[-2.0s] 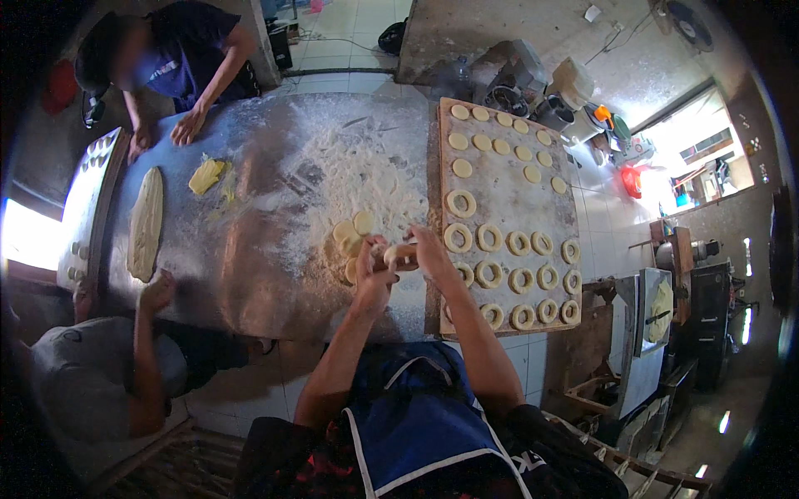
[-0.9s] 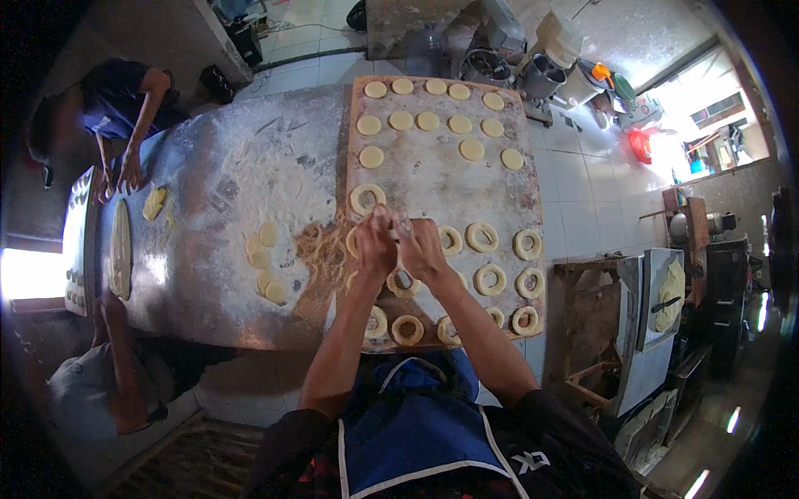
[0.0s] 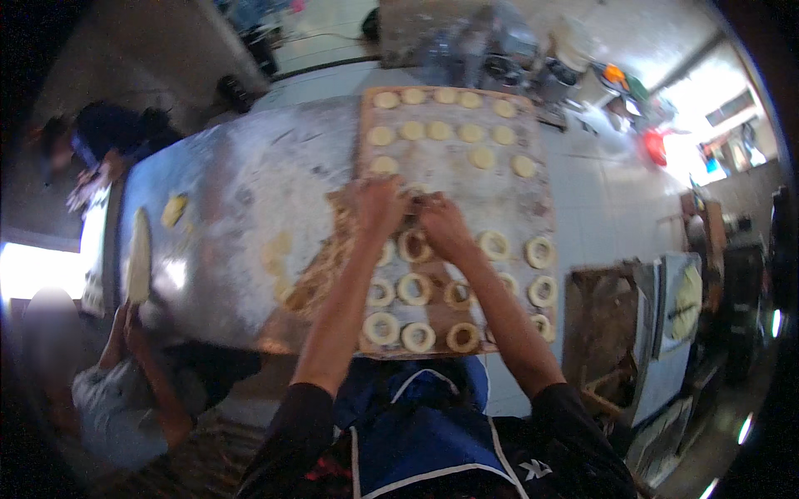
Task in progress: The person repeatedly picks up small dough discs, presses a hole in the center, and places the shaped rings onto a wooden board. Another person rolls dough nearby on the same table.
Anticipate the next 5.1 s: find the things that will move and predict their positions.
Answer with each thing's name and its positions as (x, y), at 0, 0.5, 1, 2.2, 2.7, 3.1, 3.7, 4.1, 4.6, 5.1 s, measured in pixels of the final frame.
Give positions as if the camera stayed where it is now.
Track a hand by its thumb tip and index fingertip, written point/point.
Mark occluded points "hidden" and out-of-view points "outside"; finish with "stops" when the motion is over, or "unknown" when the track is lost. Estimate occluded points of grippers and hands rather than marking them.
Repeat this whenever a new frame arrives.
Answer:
dough piece: (282, 242) (280, 242) (282, 263) (372, 244) (427, 227) (460, 201) (458, 207) stops
left hand: (410, 196)/(399, 183) (289, 245)/(283, 236) (280, 263)/(286, 256) (352, 223)/(363, 221) (404, 206)/(413, 209) (437, 177)/(434, 182) (419, 201)/(416, 188) (286, 292)/(271, 285) (281, 282)/(278, 270) (279, 295)/(273, 267)
right hand: (431, 227)/(420, 210) (357, 262)/(343, 240) (289, 264)/(295, 242) (382, 222)/(379, 247) (434, 215)/(434, 230) (471, 212)/(479, 198) (472, 225)/(477, 199) (388, 273)/(387, 252) (294, 282)/(298, 264) (279, 272)/(280, 261)

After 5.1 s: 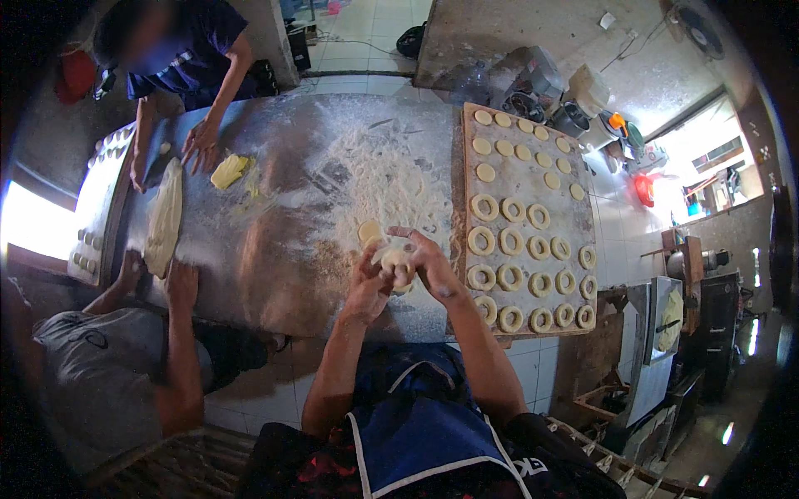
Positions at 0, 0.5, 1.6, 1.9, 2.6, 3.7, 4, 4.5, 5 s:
dough piece: (396, 261) (423, 244) (559, 226) (562, 219) stops
dough piece: (395, 280) (395, 280) (395, 280) (395, 280) (396, 281) (421, 269) (461, 254) (538, 237) (579, 236)
left hand: (393, 272)/(387, 244) (408, 234)/(412, 236) (548, 210)/(541, 209) (550, 204)/(546, 196) (390, 287)/(382, 276) (416, 276)/(409, 255) (449, 244)/(447, 238) (523, 223)/(522, 233) (565, 229)/(557, 223)
right hand: (408, 246)/(397, 238) (432, 233)/(428, 255) (573, 223)/(566, 222) (569, 234)/(578, 221) (496, 277)/(497, 262) (440, 250)/(428, 254) (467, 240)/(457, 263) (535, 231)/(527, 250) (587, 229)/(575, 240)

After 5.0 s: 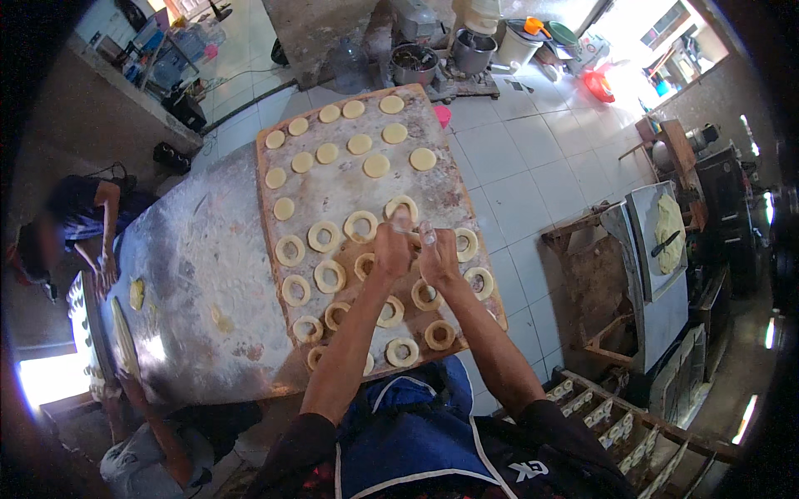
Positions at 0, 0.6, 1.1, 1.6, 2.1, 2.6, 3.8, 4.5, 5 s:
dough piece: (415, 235) (450, 196) (444, 199) stops
dough piece: (422, 158) (422, 158) (418, 159) (363, 210) (254, 324) (235, 340) (351, 235) (424, 189) (429, 167)
dough piece: (376, 165) (376, 165) (377, 162) (277, 260) (240, 348) hidden (234, 344) stops
left hand: (409, 224)/(405, 214) (430, 176)/(422, 180) (380, 167)/(370, 153) (284, 265)/(266, 257) (241, 341)/(230, 333) (242, 335)/(235, 321) (328, 220)/(345, 225) (404, 169)/(408, 180) (416, 158)/(408, 152)
right hand: (419, 223)/(421, 236) (457, 207)/(472, 187) (423, 169)/(422, 160) (365, 220)/(371, 206) (265, 317)/(265, 306) (248, 341)/(245, 316) (356, 215)/(366, 235) (427, 188)/(423, 184) (447, 170)/(454, 154)

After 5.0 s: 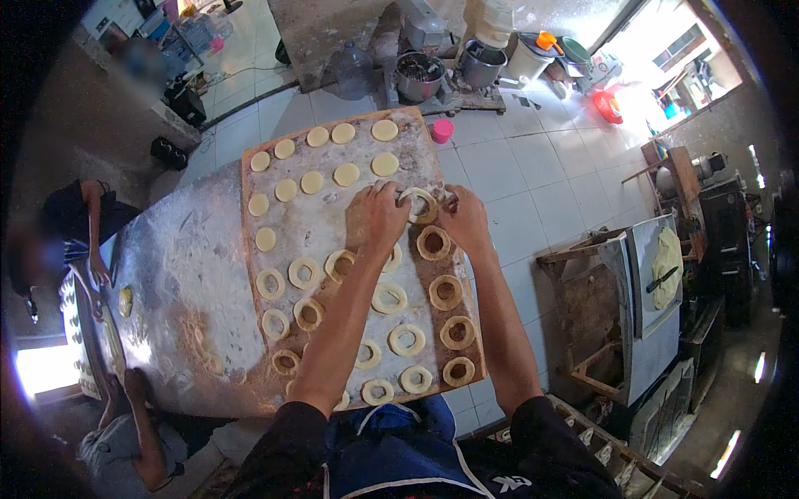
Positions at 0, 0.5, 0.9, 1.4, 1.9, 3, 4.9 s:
dough piece: (385, 163) (388, 164) (315, 232) (230, 318) (212, 352) (275, 305) (375, 206)
dough piece: (346, 175) (344, 173) (255, 304) (219, 341) hidden (226, 352) (226, 352)
dough piece: (312, 182) (312, 182) (312, 182) (312, 182) (312, 182) (312, 182) (229, 307)
left hand: (406, 193)/(398, 185) (354, 178)/(346, 166) (260, 305)/(252, 290) (221, 334)/(219, 327) (211, 348)/(209, 330) (260, 287)/(273, 282) (212, 334)/(198, 327)
right hand: (439, 206)/(448, 188) (394, 170)/(393, 162) (326, 230)/(323, 216) (243, 318)/(241, 303) (218, 352)/(218, 326) (274, 295)/(292, 309) (237, 301)/(236, 288)

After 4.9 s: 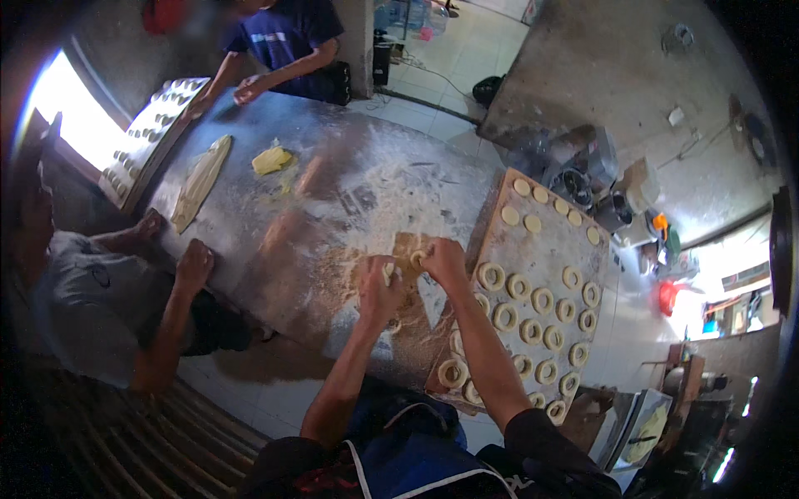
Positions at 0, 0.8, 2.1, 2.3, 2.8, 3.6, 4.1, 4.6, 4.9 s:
dough piece: (418, 259) (423, 276) (543, 290) (544, 288) (551, 264) stops
dough piece: hidden hidden (416, 266) (416, 266) (416, 266) (397, 261) (406, 280) (383, 276) (409, 283)
left hand: (393, 269)/(388, 253) (418, 282)/(419, 266) (533, 274)/(529, 279) (536, 277)/(529, 275) (530, 249)/(530, 248) (387, 266)/(386, 250) (401, 280)/(402, 274) (389, 277)/(388, 258) (401, 280)/(407, 268)
right hand: (423, 259)/(431, 249) (451, 262)/(440, 271) (559, 284)/(539, 299) (563, 284)/(546, 301) (558, 273)/(561, 269) (507, 304)/(512, 287) (409, 285)/(412, 270) (395, 289)/(409, 262) (443, 270)/(429, 281)

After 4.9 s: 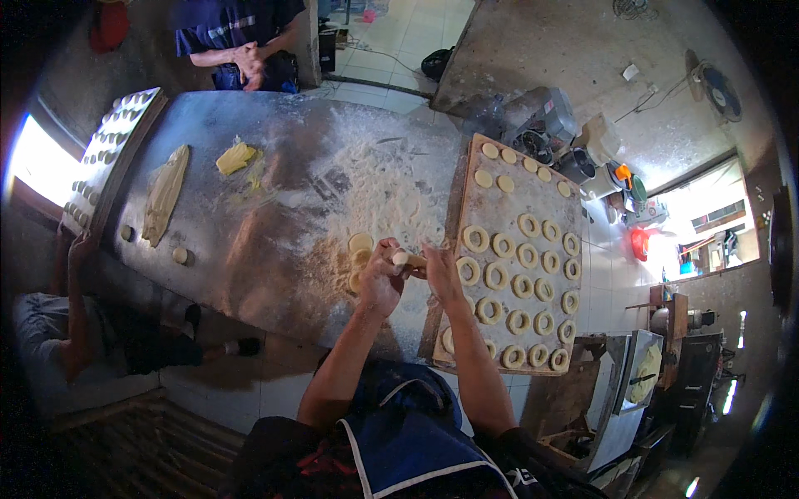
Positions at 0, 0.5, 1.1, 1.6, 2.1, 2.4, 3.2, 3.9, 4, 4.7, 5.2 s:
dough piece: (387, 274) (387, 274) (387, 274) (387, 274) (387, 274) (374, 276) (402, 279) (391, 277) (396, 277) (442, 256) (480, 205)
dough piece: (402, 259) (464, 256) (510, 251) (509, 236) (502, 214) (506, 218) (506, 218) (506, 218) (506, 218) (506, 218) hidden
left hand: (393, 258)/(395, 245) (453, 243)/(457, 254) (493, 229)/(495, 241) (494, 221)/(489, 220) (492, 215)/(483, 200) (383, 271)/(376, 259) (396, 281)/(391, 270) (380, 265)/(381, 269) (379, 258)/(391, 270) (431, 239)/(433, 256) (460, 187)/(454, 188)
right hand: (432, 242)/(418, 255) (470, 243)/(466, 264) (518, 241)/(502, 253) (517, 225)/(513, 236) (512, 238)/(519, 218) (521, 268)/(521, 255) (407, 282)/(409, 253) (403, 261)/(396, 287) (413, 261)/(403, 286) (447, 246)/(442, 263) (484, 219)/(497, 207)

